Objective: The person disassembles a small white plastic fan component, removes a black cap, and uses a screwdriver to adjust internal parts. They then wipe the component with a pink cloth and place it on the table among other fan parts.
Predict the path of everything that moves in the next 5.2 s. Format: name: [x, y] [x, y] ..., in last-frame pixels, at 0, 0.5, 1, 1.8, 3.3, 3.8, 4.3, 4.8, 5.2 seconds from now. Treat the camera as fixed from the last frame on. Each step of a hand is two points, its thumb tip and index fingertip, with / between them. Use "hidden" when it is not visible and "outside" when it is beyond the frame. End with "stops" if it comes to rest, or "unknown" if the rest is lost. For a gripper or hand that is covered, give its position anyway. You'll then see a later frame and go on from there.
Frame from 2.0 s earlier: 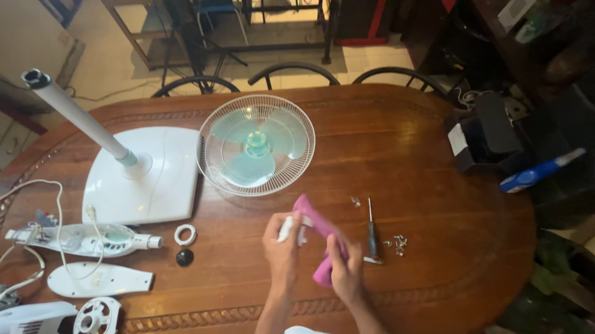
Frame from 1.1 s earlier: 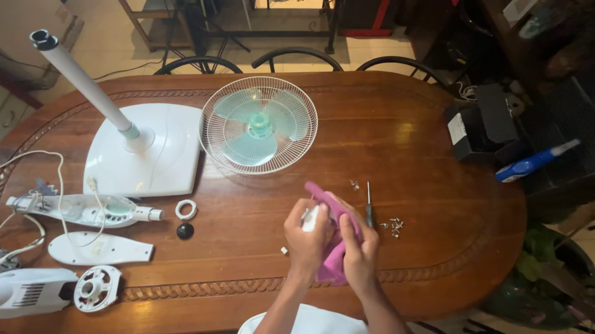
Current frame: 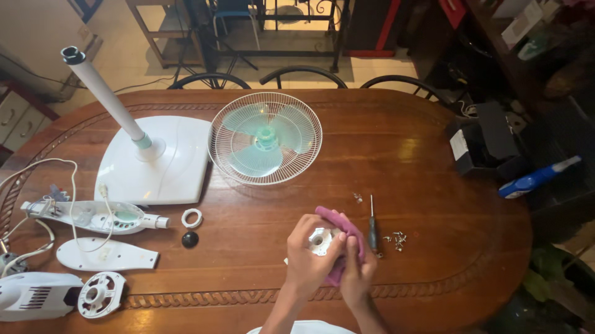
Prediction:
small white plastic fan gearbox: [322, 241] [303, 235] [310, 238] [298, 238] [271, 243] [300, 231] [294, 245] [290, 235] [287, 236]
pink cloth: [342, 243] [328, 250] [328, 248] [324, 260] [313, 268] [327, 248] [318, 257] [319, 251] [315, 255]
left hand: [341, 238]/[334, 228] [318, 226]/[315, 225] [321, 229]/[318, 228] [316, 236]/[311, 223] [290, 233]/[285, 230] [318, 225]/[311, 221] [307, 238]/[303, 236] [301, 220]/[298, 223] [297, 221]/[295, 222]
right hand: [346, 238]/[340, 217] [337, 249]/[331, 228] [342, 234]/[332, 224] [337, 247]/[325, 227] [325, 256]/[309, 240] [337, 243]/[328, 220] [329, 247]/[317, 230] [327, 234]/[317, 219] [325, 239]/[312, 225]

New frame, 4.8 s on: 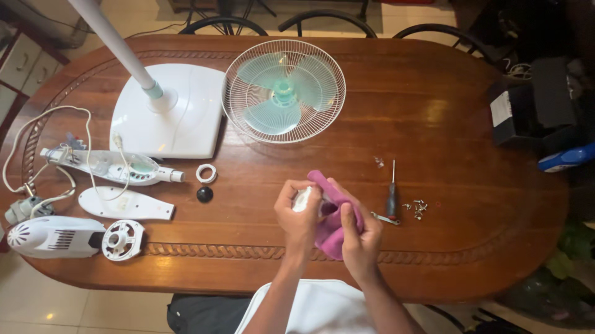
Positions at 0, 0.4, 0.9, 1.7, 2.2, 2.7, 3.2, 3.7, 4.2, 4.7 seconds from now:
small white plastic fan gearbox: [305, 199] [302, 201] [319, 209] [303, 208] [301, 208] [303, 198] [309, 185] [289, 184] [305, 197] [307, 197]
pink cloth: [335, 217] [330, 221] [341, 227] [340, 224] [332, 220] [321, 211] [321, 220] [336, 214] [320, 216] [322, 221]
left hand: [318, 185]/[314, 188] [314, 185]/[311, 187] [315, 197]/[322, 195] [299, 196]/[305, 194] [308, 196]/[308, 196] [296, 182]/[307, 182] [303, 183]/[304, 173] [293, 189]/[273, 162] [294, 185]/[300, 183] [289, 191]/[296, 187]
right hand: [345, 201]/[335, 184] [342, 205]/[329, 191] [356, 208]/[344, 204] [350, 219]/[344, 201] [335, 213]/[331, 198] [320, 212]/[318, 192] [322, 216]/[315, 196] [366, 198]/[360, 193] [323, 203]/[322, 182] [332, 202]/[330, 184]

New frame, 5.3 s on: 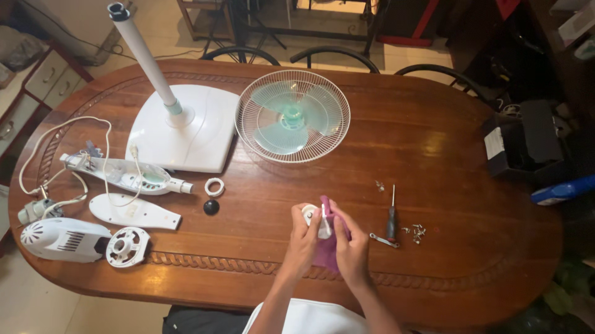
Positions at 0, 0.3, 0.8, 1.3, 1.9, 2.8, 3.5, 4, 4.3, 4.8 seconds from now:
small white plastic fan gearbox: [317, 220] [295, 204] [302, 212] [305, 216] [307, 218] [297, 213] [299, 216] [308, 222] [311, 216] [312, 222]
pink cloth: [328, 239] [323, 239] [331, 236] [334, 262] [321, 255] [311, 251] [314, 248] [321, 274] [324, 251] [322, 275]
left hand: [316, 211]/[313, 208] [286, 194]/[288, 191] [291, 195]/[299, 194] [319, 212]/[307, 205] [317, 213]/[312, 209] [301, 204]/[300, 203] [298, 206]/[301, 205] [316, 217]/[314, 215] [319, 211]/[316, 213] [321, 221]/[319, 217]
right hand: [336, 219]/[330, 205] [346, 221]/[335, 218] [329, 231]/[335, 209] [314, 229]/[311, 218] [322, 238]/[326, 226] [315, 237]/[309, 221] [311, 242]/[313, 221] [316, 235]/[319, 231] [321, 238]/[325, 235] [322, 231]/[321, 229]

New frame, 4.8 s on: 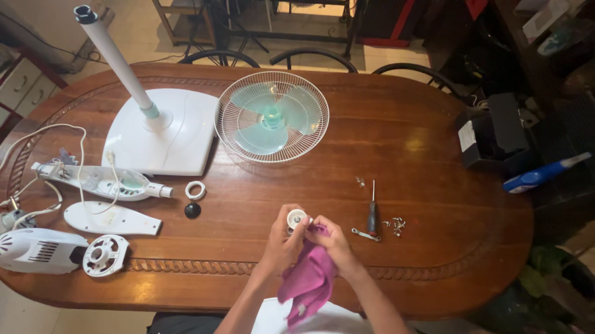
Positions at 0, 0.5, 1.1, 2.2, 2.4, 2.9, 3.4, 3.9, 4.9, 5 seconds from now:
pink cloth: [309, 273] [306, 274] [319, 278] [314, 254] [318, 252] [318, 250] [311, 260] [317, 253] stops
left hand: [305, 219]/[304, 216] [305, 216]/[303, 212] [305, 214]/[305, 211] [291, 206]/[296, 199] [302, 213]/[302, 204] [300, 210]/[303, 201] [296, 217]/[303, 207] [290, 216]/[290, 200] [296, 216]/[298, 201] [295, 215]/[299, 204]
right hand: [307, 230]/[306, 227] [305, 227]/[307, 227] [312, 235]/[313, 233] [320, 228]/[326, 221] [325, 227]/[328, 221] [330, 224]/[331, 219] [323, 228]/[324, 224] [325, 227]/[326, 222] [330, 228]/[336, 224] [323, 230]/[330, 225]

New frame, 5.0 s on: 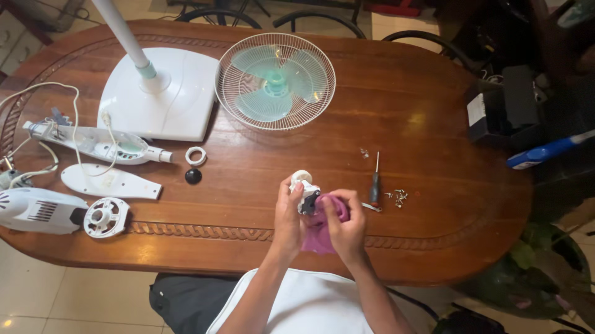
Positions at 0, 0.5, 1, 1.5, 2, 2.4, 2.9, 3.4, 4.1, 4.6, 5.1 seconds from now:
small white plastic fan gearbox: [305, 192] [299, 189] [291, 191] [295, 184] [295, 186] [287, 187] [285, 196] [292, 204] [301, 206] stops
pink cloth: [324, 225] [319, 224] [309, 234] [313, 202] [311, 205] [307, 213] [293, 188] [307, 214] [316, 231] [309, 234] [308, 230]
left hand: [298, 184]/[302, 174] [304, 188]/[298, 175] [294, 194]/[283, 177] [280, 177]/[293, 170] [283, 177]/[295, 174] [275, 177]/[287, 173] [285, 181]/[296, 184] [293, 192]/[301, 196] [304, 199]/[307, 196] [304, 206]/[306, 198] [305, 200]/[307, 196]
right hand: [326, 200]/[333, 196] [318, 198]/[326, 195] [308, 211]/[316, 206] [316, 192]/[318, 183] [314, 196]/[311, 185] [314, 200]/[311, 190] [309, 202]/[301, 186] [311, 176]/[308, 179] [325, 182]/[313, 192] [316, 189]/[301, 200] [315, 190]/[307, 200]

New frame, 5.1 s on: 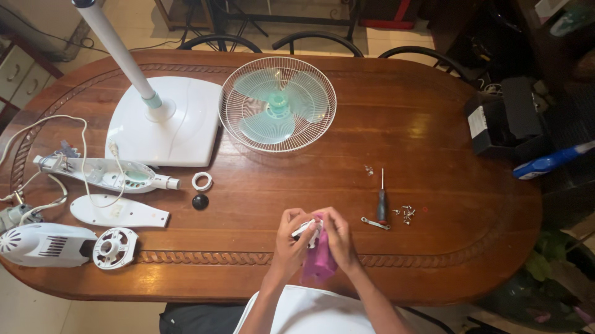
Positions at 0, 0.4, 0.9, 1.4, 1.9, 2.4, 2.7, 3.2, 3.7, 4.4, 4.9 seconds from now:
small white plastic fan gearbox: [308, 231] [309, 235] [297, 227] [299, 225] [299, 223] [301, 223] [295, 223] [298, 228] stops
pink cloth: [319, 254] [327, 248] [317, 243] [321, 241] [321, 239] [318, 240] [319, 240] [321, 243] stops
left hand: [315, 224]/[317, 219] [315, 226]/[316, 220] [300, 218]/[303, 216] [298, 218]/[302, 216] [296, 214]/[302, 212] [296, 210]/[303, 211] [308, 220]/[302, 214] [308, 222]/[304, 220] [303, 222]/[302, 221] [313, 228]/[307, 223] [312, 234]/[304, 224]
right hand: [324, 214]/[316, 223] [316, 217]/[330, 229] [310, 217]/[311, 221] [310, 224]/[310, 219] [310, 224]/[311, 216] [312, 223]/[316, 218] [314, 223]/[313, 219] [317, 227]/[315, 221] [315, 228]/[311, 224] [317, 224]/[315, 219] [316, 225]/[315, 220]

